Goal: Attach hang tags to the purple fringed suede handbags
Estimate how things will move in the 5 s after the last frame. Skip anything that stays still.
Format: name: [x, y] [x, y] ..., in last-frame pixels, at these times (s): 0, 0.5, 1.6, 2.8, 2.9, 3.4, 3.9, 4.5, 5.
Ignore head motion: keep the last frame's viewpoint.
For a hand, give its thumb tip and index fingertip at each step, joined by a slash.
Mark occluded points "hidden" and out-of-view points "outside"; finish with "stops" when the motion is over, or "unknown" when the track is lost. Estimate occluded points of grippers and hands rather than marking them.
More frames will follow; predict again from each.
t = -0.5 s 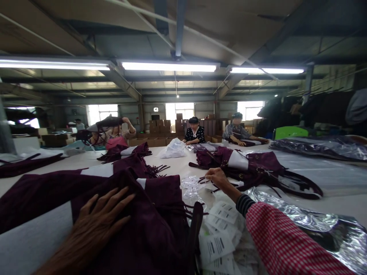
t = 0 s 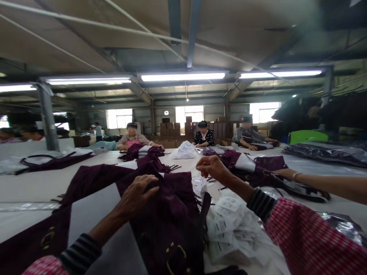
purple fringed suede handbag with white paper band: [109, 229] outside stops
plastic-sleeved tag with white ribbon: [199, 182] [173, 251] outside [203, 262] [202, 262] hidden hidden hidden [199, 266]
left hand: [159, 189]/[161, 181] [172, 213]/[168, 216] [196, 245]/[191, 247] [170, 271]/[177, 262] [171, 271]/[177, 262] [167, 266]/[176, 261] [175, 254]/[180, 255] [169, 232]/[170, 239] [185, 237]/[182, 244]
right hand: [197, 168]/[197, 170] [175, 207]/[174, 210] [197, 235]/[197, 246] [190, 244]/[184, 233] [188, 247]/[184, 236] [180, 247]/[180, 239] [175, 246]/[178, 239] [184, 251]/[182, 254] [185, 240]/[180, 236]

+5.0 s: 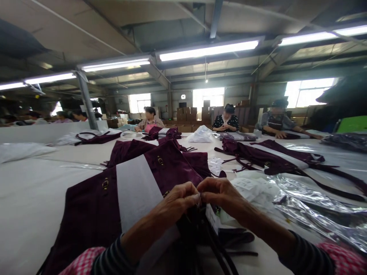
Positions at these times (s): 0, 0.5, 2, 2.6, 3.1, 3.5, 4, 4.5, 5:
plastic-sleeved tag with white ribbon: [212, 218] [216, 229] [220, 228] [220, 230] [223, 226] [204, 212] [198, 190] [201, 196] [198, 199]
left hand: [202, 197]/[199, 202] [199, 192]/[198, 199] [189, 187]/[190, 194] [188, 186]/[187, 191] [191, 196]/[185, 185] [196, 196]/[190, 186] [191, 184]/[187, 182] [195, 187]/[187, 185] [194, 189]/[183, 181]
right hand: [201, 199]/[197, 196] [207, 215]/[203, 211] [203, 206]/[206, 209] [206, 215]/[202, 210] [212, 209]/[205, 206] [208, 211]/[202, 207] [200, 199]/[197, 199] [204, 205]/[206, 210] [206, 208]/[207, 212]

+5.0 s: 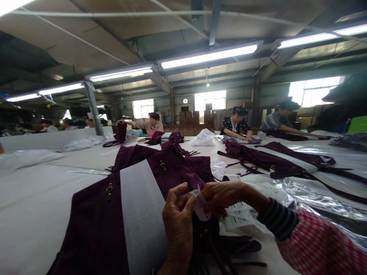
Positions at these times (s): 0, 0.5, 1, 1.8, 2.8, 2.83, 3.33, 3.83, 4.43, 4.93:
plastic-sleeved tag with white ribbon: [200, 205] [198, 207] [200, 209] [200, 206] [236, 209] [236, 208] [229, 224] stops
thin dark tag fastener string: hidden hidden hidden hidden hidden hidden [235, 161] [246, 163] [271, 198] [280, 203]
left hand: [196, 194]/[185, 186] [194, 199]/[192, 186] [197, 198]/[202, 187] [198, 198]/[203, 183] [202, 212]/[206, 211] [202, 209]/[205, 208] [197, 193]/[200, 185] [193, 193]/[198, 185] [231, 193]/[230, 195] [252, 209]/[251, 197]
right hand: [209, 214]/[210, 218] [203, 208]/[206, 207] [201, 197]/[202, 204] [208, 193]/[208, 194] [238, 216]/[236, 216] [239, 215]/[236, 213] [239, 163]/[237, 164] [250, 165]/[249, 167] [277, 200]/[277, 205] [283, 203]/[283, 210]

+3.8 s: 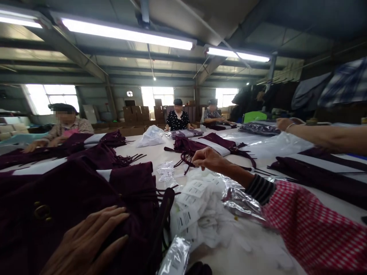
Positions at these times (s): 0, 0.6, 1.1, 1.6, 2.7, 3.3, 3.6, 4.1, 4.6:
white paper barcode hang tag: hidden hidden hidden hidden [194, 232] [180, 225] [178, 215] [166, 191] outside
thin dark tag fastener string: [191, 163] [216, 199] [223, 202] [227, 199] hidden hidden hidden hidden hidden
left hand: [119, 236]/[129, 216] [170, 225]/[171, 226] [199, 220]/[198, 203] [206, 225]/[205, 207] [200, 216]/[198, 214] [188, 202]/[185, 203] [184, 195]/[180, 194] [170, 168]/[157, 176] outside
right hand: [194, 165]/[194, 167] [220, 200]/[221, 205] [225, 202]/[226, 208] [230, 200]/[229, 202] [235, 224]/[235, 220] [229, 221]/[232, 226] [230, 221]/[232, 227] [229, 216]/[230, 222] outside

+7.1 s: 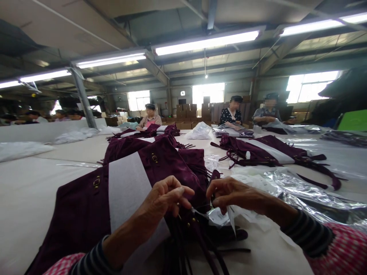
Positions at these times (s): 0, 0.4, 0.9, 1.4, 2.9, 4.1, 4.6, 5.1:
white paper barcode hang tag: [232, 220] [220, 216] [216, 216] [215, 226] [204, 224] [208, 229] [208, 230] [211, 232]
thin dark tag fastener string: [208, 204] [183, 186] [201, 186] [191, 205] [197, 191] [197, 195] stops
left hand: [187, 187]/[183, 194] [182, 177]/[176, 191] [179, 176]/[168, 182] [183, 181]/[177, 183] [197, 187]/[196, 189] [198, 191]/[196, 194] [196, 196]/[196, 198] [198, 198]/[197, 201]
right hand: [214, 206]/[210, 202] [186, 184]/[188, 181] [202, 176]/[205, 181] [213, 226]/[210, 221] [201, 191]/[198, 190] [199, 193]/[199, 193] [198, 195]/[198, 196] [199, 196]/[199, 192]

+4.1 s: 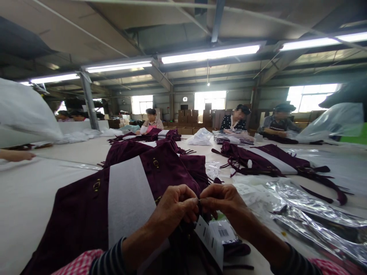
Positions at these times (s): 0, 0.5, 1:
left hand: [199, 200]/[197, 203] [198, 204]/[197, 206] [199, 206]/[198, 210]

